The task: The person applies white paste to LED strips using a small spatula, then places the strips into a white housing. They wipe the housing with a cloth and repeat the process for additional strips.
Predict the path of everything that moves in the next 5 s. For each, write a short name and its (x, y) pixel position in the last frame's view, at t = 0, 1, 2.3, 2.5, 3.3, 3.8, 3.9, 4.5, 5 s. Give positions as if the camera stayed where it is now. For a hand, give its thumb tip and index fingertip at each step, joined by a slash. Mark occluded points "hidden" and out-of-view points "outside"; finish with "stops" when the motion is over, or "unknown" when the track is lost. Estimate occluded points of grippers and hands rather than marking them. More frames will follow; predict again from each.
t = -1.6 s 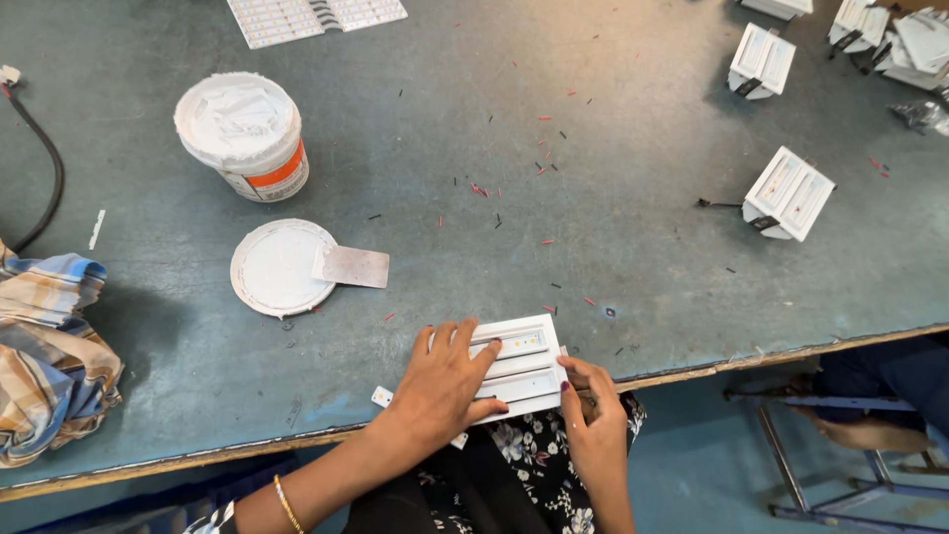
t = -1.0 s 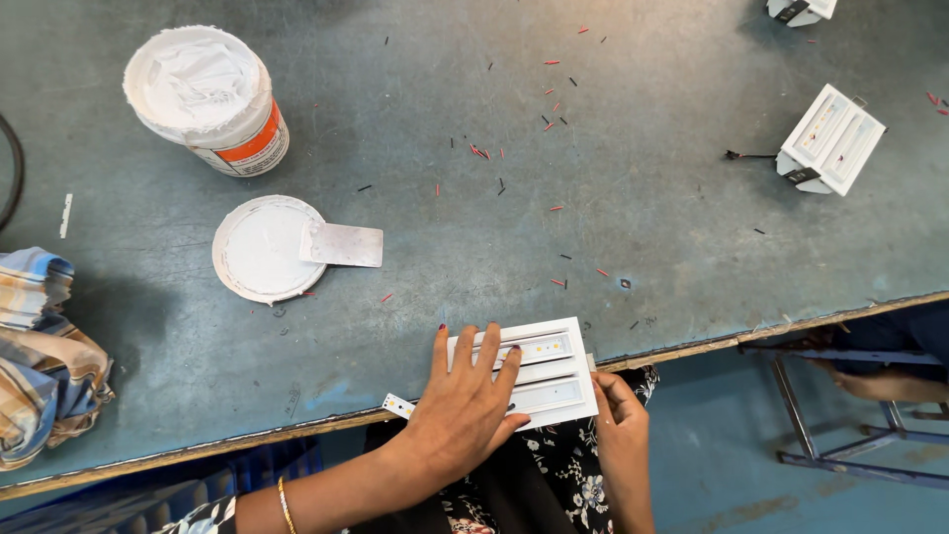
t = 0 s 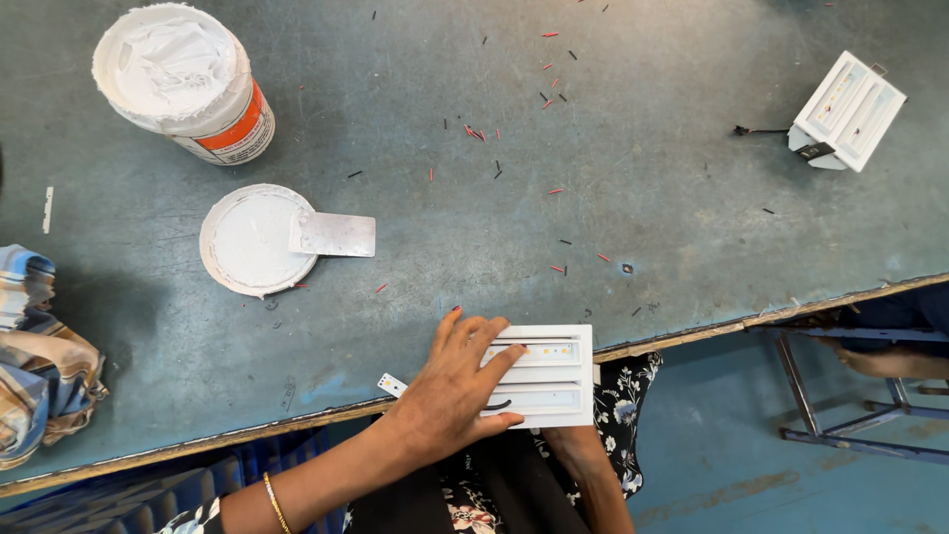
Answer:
white two-slot light housing: (519, 377) (512, 396) (564, 432) (569, 434) (547, 403) (528, 371) stops
left hand: (519, 422)/(519, 347) (504, 441)/(512, 368) (536, 492)/(555, 398) (537, 495)/(557, 401) (526, 452)/(542, 370) (512, 411)/(524, 337) (514, 412)/(524, 337) (481, 411)/(479, 327) (483, 418)/(480, 331)
right hand: (544, 389)/(533, 364) (544, 377)/(517, 364) (609, 395)/(584, 362) (611, 403)/(587, 369) (565, 405)/(567, 363) (567, 403)/(585, 372) (541, 401)/(568, 361) stops

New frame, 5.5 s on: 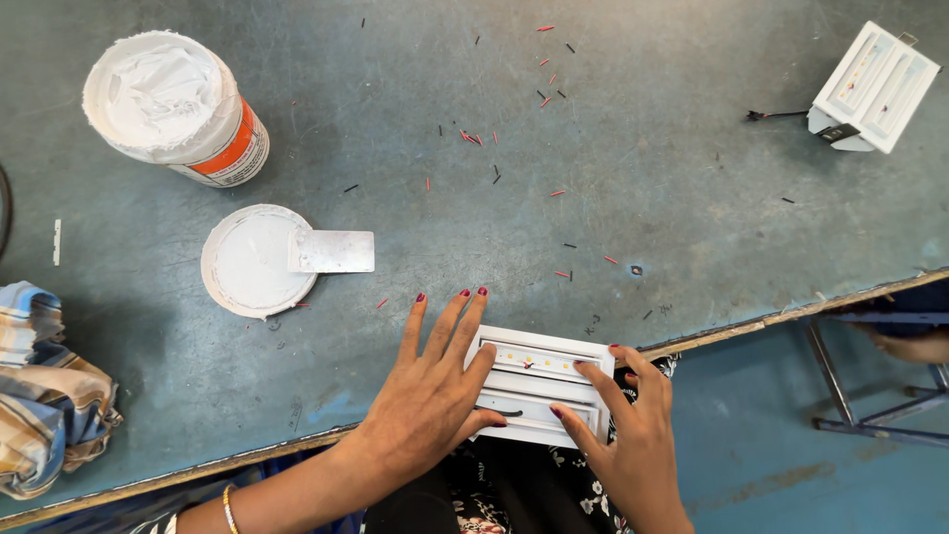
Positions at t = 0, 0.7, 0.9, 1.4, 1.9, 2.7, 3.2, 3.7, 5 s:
white two-slot light housing: (538, 387) (536, 402) (537, 405) (542, 406) (541, 417) (541, 410) (543, 414) (539, 404) (536, 395)
left hand: (505, 427)/(486, 344) (498, 438)/(486, 367) (494, 437)/(485, 374) (490, 436)/(489, 367) (494, 439)/(479, 394) (497, 436)/(490, 386) (483, 438)/(495, 377) (490, 452)/(491, 359) (496, 461)/(512, 333)
right hand: (557, 411)/(583, 365) (559, 427)/(576, 386) (561, 429)/(579, 387) (564, 434)/(583, 395) (564, 443)/(588, 402) (564, 431)/(580, 383) (566, 436)/(584, 395) (562, 427)/(578, 382) (559, 418)/(579, 381)

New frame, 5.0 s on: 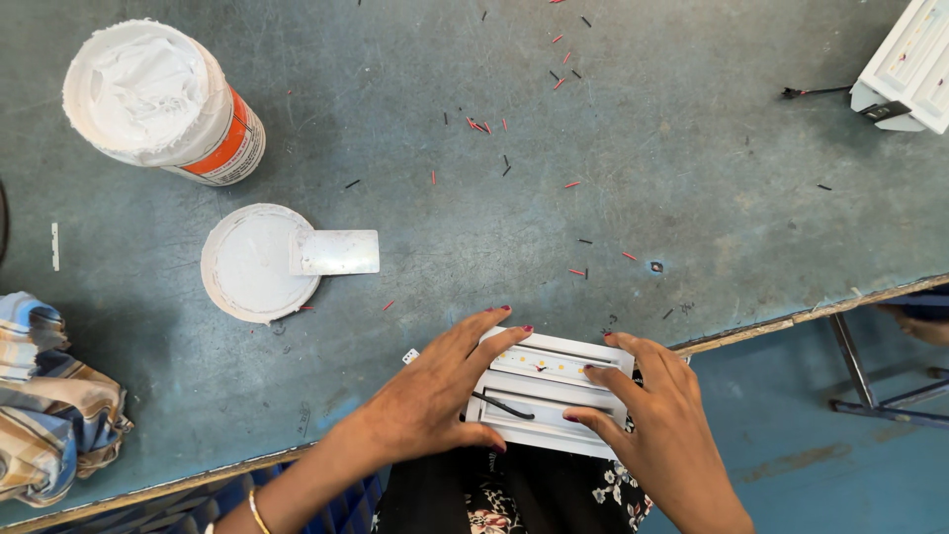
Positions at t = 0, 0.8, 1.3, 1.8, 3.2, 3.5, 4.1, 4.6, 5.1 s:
white two-slot light housing: (549, 392) (553, 396) (552, 400) (555, 405) (546, 387) (539, 380) (543, 367) stops
left hand: (507, 459)/(523, 331) (502, 450)/(506, 337) (501, 452)/(500, 339) (505, 460)/(503, 343) (496, 432)/(500, 324) (487, 424)/(493, 319) (508, 412)/(545, 353) (543, 417)/(562, 350) (547, 418)/(564, 347)
right hand: (572, 414)/(592, 376) (584, 368)/(515, 367) (584, 361)/(515, 376) (567, 390)/(516, 378) (682, 380)/(650, 350) (667, 401)/(647, 365) (606, 388)/(646, 332) (610, 376)/(649, 323) (613, 374)/(649, 318)

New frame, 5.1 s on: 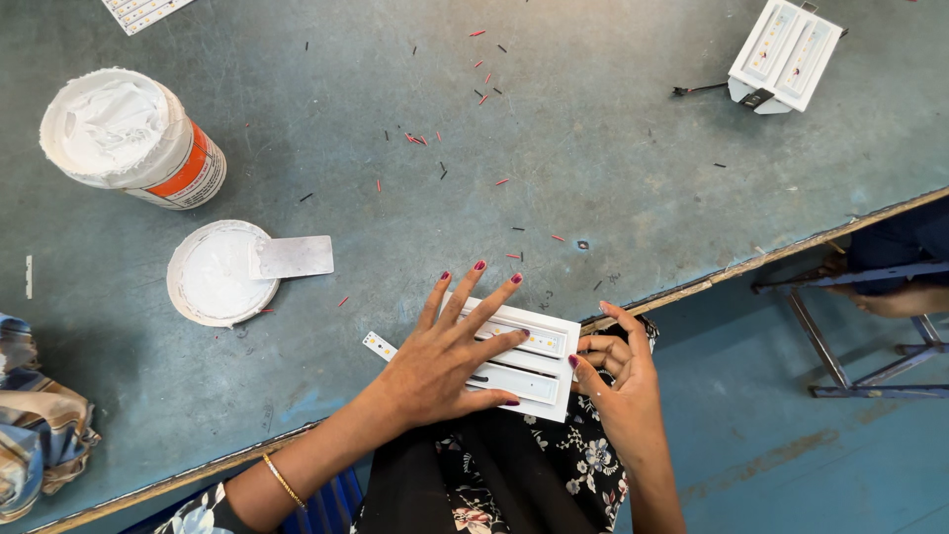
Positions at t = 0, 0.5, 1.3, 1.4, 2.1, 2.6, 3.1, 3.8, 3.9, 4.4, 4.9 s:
white two-slot light housing: (503, 357) (507, 358) (504, 356) (503, 356) (502, 357) (504, 355) (504, 333) (492, 289) stops
blue and tan plaid cloth: (36, 415) (36, 415) (36, 415) (36, 415) (36, 415) (36, 415) (36, 415) (36, 415) (36, 415) outside (398, 288)
left hand: (515, 407)/(524, 337) (531, 413)/(528, 338) (534, 405)/(531, 335) (527, 406)/(529, 335) (519, 382)/(520, 339) (519, 376)/(518, 331) (519, 342)/(493, 281) (460, 245)/(406, 195) (342, 225)/(277, 183) (0, 371)/outside (383, 295)/(348, 242)
right hand: (575, 361)/(602, 304) (577, 361)/(601, 305) (577, 357)/(598, 303) (576, 356)/(597, 303) (577, 358)/(596, 304) (572, 344)/(587, 295) (582, 355)/(603, 307) (669, 327)/(649, 291) (679, 315)/(658, 274) (720, 228)/(715, 214) (568, 299)/(569, 243)

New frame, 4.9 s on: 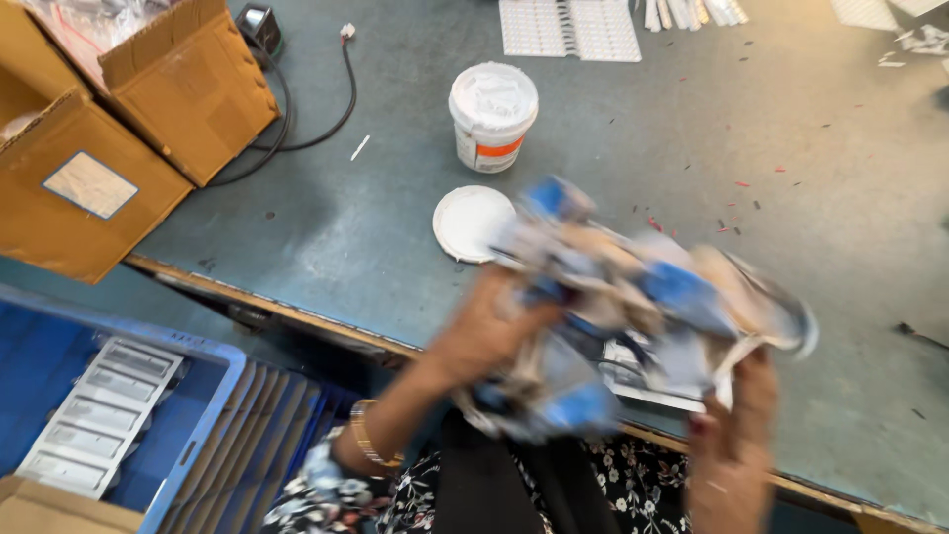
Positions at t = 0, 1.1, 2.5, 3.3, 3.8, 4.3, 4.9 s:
white wired LED strip: (587, 364) (587, 364) (581, 388) (697, 437) (700, 434) (701, 450) (693, 468)
blue and tan plaid cloth: (615, 309) (559, 322) (310, 213) stops
left hand: (562, 311)/(556, 257) (562, 266)/(563, 223) (544, 373)/(549, 375) (675, 424)/(685, 418) (662, 428)/(663, 423) (658, 408)/(669, 353) (607, 415)/(665, 349)
right hand: (704, 421)/(729, 377) (589, 397)/(601, 404) (614, 426)/(623, 399) (684, 460)/(666, 425) (703, 450)/(677, 449) (707, 452)/(683, 445) (652, 467)/(664, 448)

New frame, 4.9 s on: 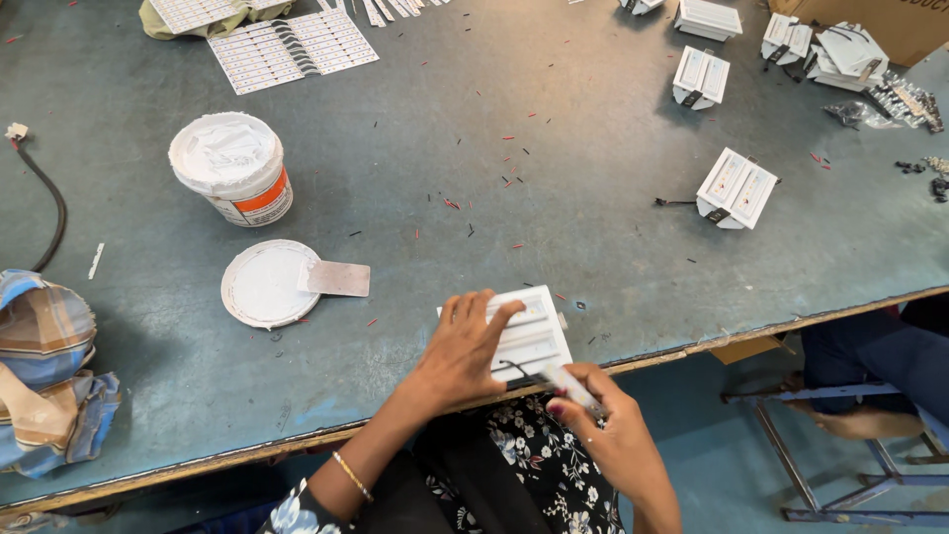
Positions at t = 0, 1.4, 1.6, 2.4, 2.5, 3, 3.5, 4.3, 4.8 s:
white two-slot light housing: (504, 337) (538, 399) (533, 393) (526, 389) (527, 388) (516, 376) (507, 363) (498, 345) (498, 343)
white wired LED strip: (574, 392) (607, 472) (597, 465) (558, 419) (551, 415) (553, 399) (539, 384) (534, 367) (502, 365)
left hand: (505, 381)/(520, 302) (521, 463)/(561, 369) (519, 455)/(557, 364) (511, 450)/(550, 357) (513, 445)/(547, 354) (505, 428)/(533, 346) (499, 411)/(519, 329) (496, 390)/(504, 321) (489, 377)/(495, 355)
right hand: (554, 405)/(558, 383) (559, 465)/(536, 434) (556, 452)/(547, 424) (562, 424)/(560, 412) (558, 427)/(544, 410) (551, 407)/(539, 394) (527, 396)/(529, 388) (516, 370)/(516, 358) (518, 369)/(507, 352)

